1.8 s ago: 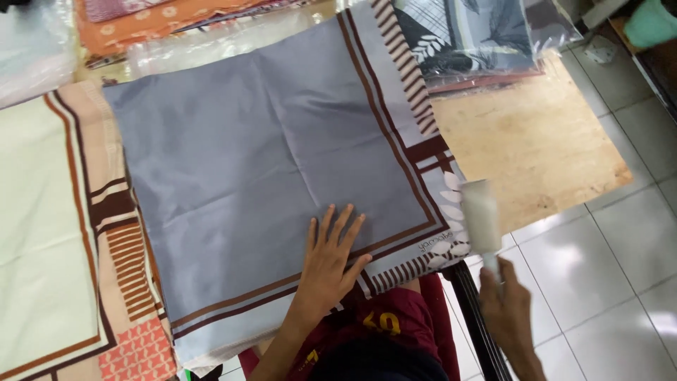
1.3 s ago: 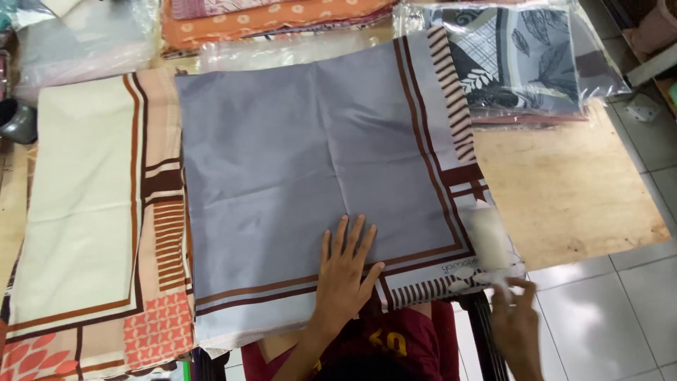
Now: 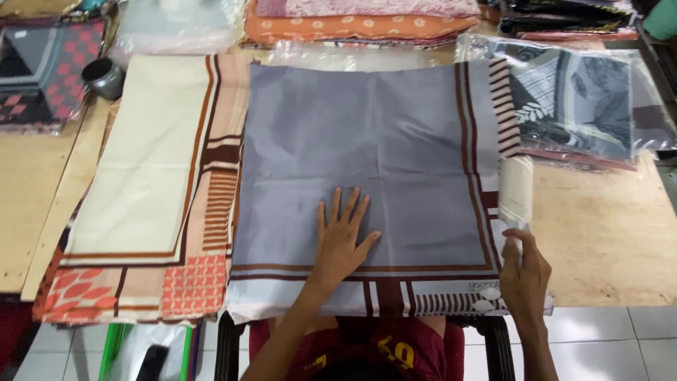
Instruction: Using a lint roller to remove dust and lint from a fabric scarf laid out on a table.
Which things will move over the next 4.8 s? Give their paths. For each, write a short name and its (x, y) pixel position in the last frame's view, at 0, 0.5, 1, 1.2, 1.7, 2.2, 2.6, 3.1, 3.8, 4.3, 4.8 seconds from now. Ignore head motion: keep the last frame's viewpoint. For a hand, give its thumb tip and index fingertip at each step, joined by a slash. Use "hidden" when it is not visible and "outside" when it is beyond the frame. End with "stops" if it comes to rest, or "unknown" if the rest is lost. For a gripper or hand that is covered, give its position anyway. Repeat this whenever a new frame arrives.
white lint roller: (516, 199) (369, 187) (368, 261) (372, 250) (370, 259) (388, 260) (333, 222) (290, 275) (273, 239) (271, 321) (297, 285)
left hand: (378, 231)/(366, 195) (337, 166)/(346, 143) (336, 165)/(345, 143) (340, 169)/(345, 143) (341, 169)/(345, 140) (340, 169)/(344, 141) (285, 149)/(285, 154) (267, 149)/(266, 154) (264, 147)/(265, 153) (265, 150)/(266, 153) (257, 244)/(265, 221)
right hand: (510, 242)/(505, 235) (398, 205)/(397, 191) (404, 262)/(394, 254) (407, 257)/(399, 244) (405, 270)/(396, 253) (421, 276)/(416, 260) (364, 233)/(362, 221) (329, 270)/(317, 260) (306, 250)/(302, 236) (308, 328)/(304, 308) (284, 333)/(283, 335)

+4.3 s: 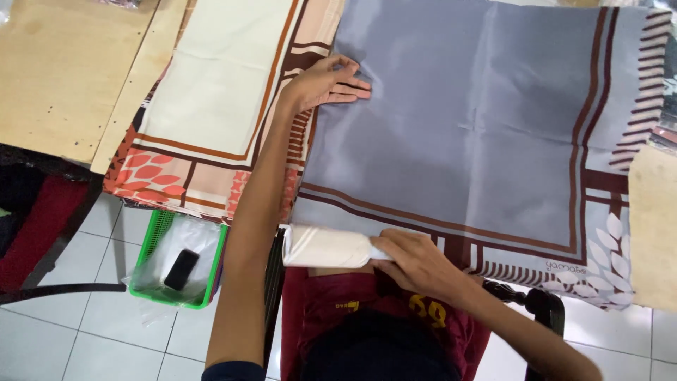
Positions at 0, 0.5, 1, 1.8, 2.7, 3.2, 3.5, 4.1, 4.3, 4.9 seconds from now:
white lint roller: (334, 248) (364, 220) (441, 228) (494, 247) (620, 289) outside (675, 303) outside outside outside
left hand: (358, 67)/(355, 73) (342, 164)/(350, 144) (371, 189)/(369, 167) (402, 204)/(397, 167) (400, 205)/(392, 167) (396, 205)/(388, 167) (394, 204)/(387, 166) (396, 205)/(386, 166) (396, 206)/(386, 168) (401, 206)/(394, 174)
right hand: (371, 262)/(369, 243) (345, 262)/(341, 264) (429, 271)/(418, 277) (494, 293)/(478, 297) (597, 326)/(578, 332) (619, 307)/(623, 322) (623, 302)/(619, 305) (626, 307)/(626, 315) (633, 307)/(635, 316) (634, 324)/(630, 329)

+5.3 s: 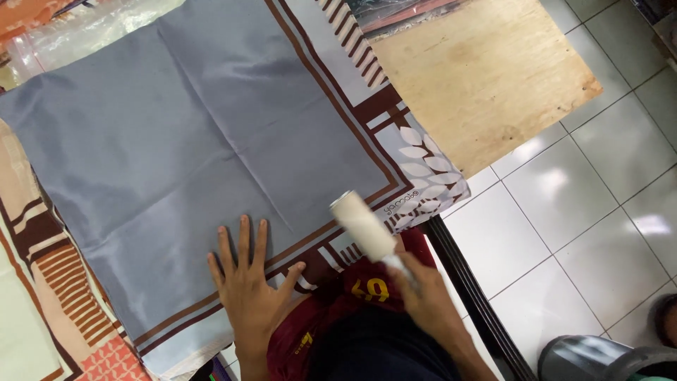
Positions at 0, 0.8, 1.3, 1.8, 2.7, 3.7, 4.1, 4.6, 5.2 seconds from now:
white lint roller: (368, 232) (466, 194) (416, 228) (359, 232) (337, 173) (285, 160) (366, 103) (347, 114) (350, 115)
left hand: (304, 264)/(263, 221) (309, 269)/(265, 222) (319, 285)/(265, 224) (320, 282)/(263, 224) (256, 209)/(232, 177) (256, 179)/(227, 144) (256, 180)/(227, 144) (251, 180)/(226, 141) (250, 180)/(226, 141)
right hand: (396, 274)/(390, 260) (464, 239)/(465, 226) (408, 254)/(411, 241) (374, 281)/(386, 265) (361, 218)/(365, 204) (321, 194)/(320, 182) (375, 152)/(380, 137) (365, 159)/(366, 141) (369, 162)/(371, 144)

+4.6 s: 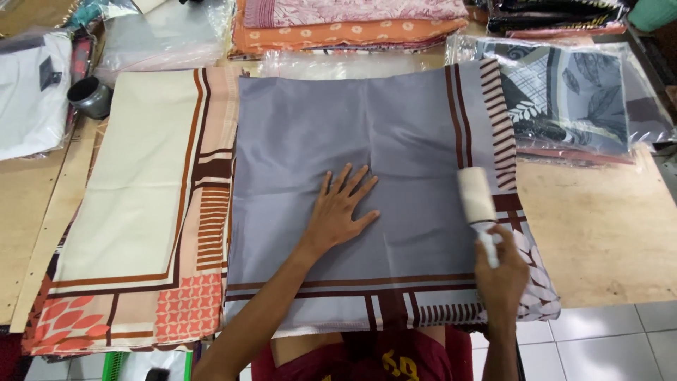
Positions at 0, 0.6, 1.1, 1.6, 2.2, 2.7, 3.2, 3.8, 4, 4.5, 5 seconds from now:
white lint roller: (478, 202) (477, 204) (472, 205) (511, 207) (455, 210) (453, 224) (522, 220) (509, 201) (519, 211) (515, 241) (425, 278)
left hand: (379, 213)/(377, 176) (378, 212)/(375, 176) (379, 212)/(376, 176) (379, 212)/(375, 176) (379, 214)/(377, 176) (386, 198)/(383, 172) (401, 182)/(404, 152) (405, 190)/(405, 151) (405, 189)/(405, 151) (406, 189)/(405, 151) (410, 227)/(415, 199)
right hand: (476, 244)/(484, 230) (475, 248)/(484, 235) (466, 254)/(473, 241) (502, 245)/(511, 236) (458, 251)/(460, 238) (455, 270)/(460, 257) (513, 261)/(519, 249) (505, 243)/(511, 234) (505, 256)/(513, 246) (499, 285)/(509, 274) (434, 332)/(440, 314)

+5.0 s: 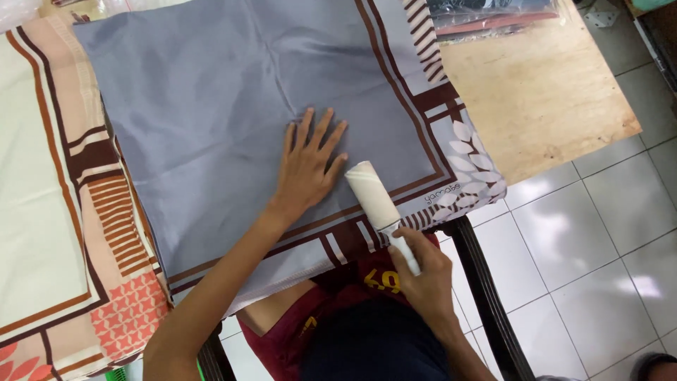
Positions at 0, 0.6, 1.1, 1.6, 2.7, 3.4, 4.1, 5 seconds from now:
white lint roller: (377, 202) (471, 185) (513, 196) (404, 160) (225, 210) (228, 328) (284, 275) (398, 236)
left hand: (348, 155)/(345, 123) (377, 214)/(377, 168) (382, 246)/(396, 204) (336, 306)/(349, 282) (157, 144)/(164, 140) (150, 145)/(160, 145) (207, 269)/(221, 261) (223, 246)/(223, 259)
right hand: (397, 251)/(398, 233) (465, 236)/(475, 223) (504, 240)/(515, 229) (406, 214)/(419, 196) (273, 209)/(260, 197) (269, 305)/(251, 295) (301, 304)/(292, 312) (383, 270)/(378, 275)

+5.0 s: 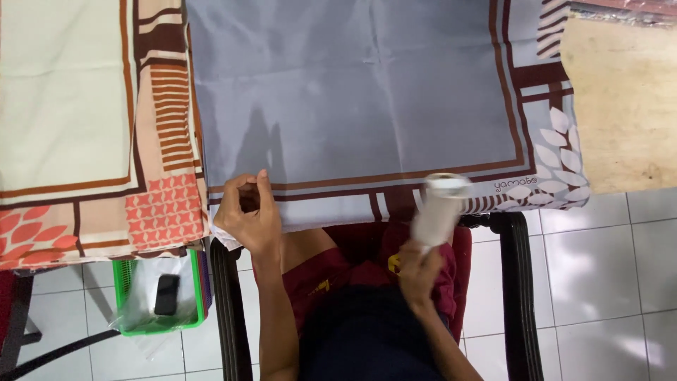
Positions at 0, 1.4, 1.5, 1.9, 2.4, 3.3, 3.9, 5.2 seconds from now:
white lint roller: (438, 216) (571, 222) (553, 222) (443, 188) (550, 181) (476, 115) (553, 72) (414, 100)
left hand: (263, 169)/(260, 183) (264, 170)/(257, 176) (278, 171)/(270, 170) (398, 179)/(386, 133) (398, 182)/(383, 134) (389, 136)/(383, 103) (387, 80)/(389, 40) (371, 72)/(378, 43)
right hand: (412, 246)/(405, 250) (528, 251)/(511, 248) (513, 257)/(502, 248) (450, 246)/(458, 233) (526, 241)/(546, 230) (479, 174)/(488, 163) (532, 130)/(547, 117) (425, 155)/(431, 137)

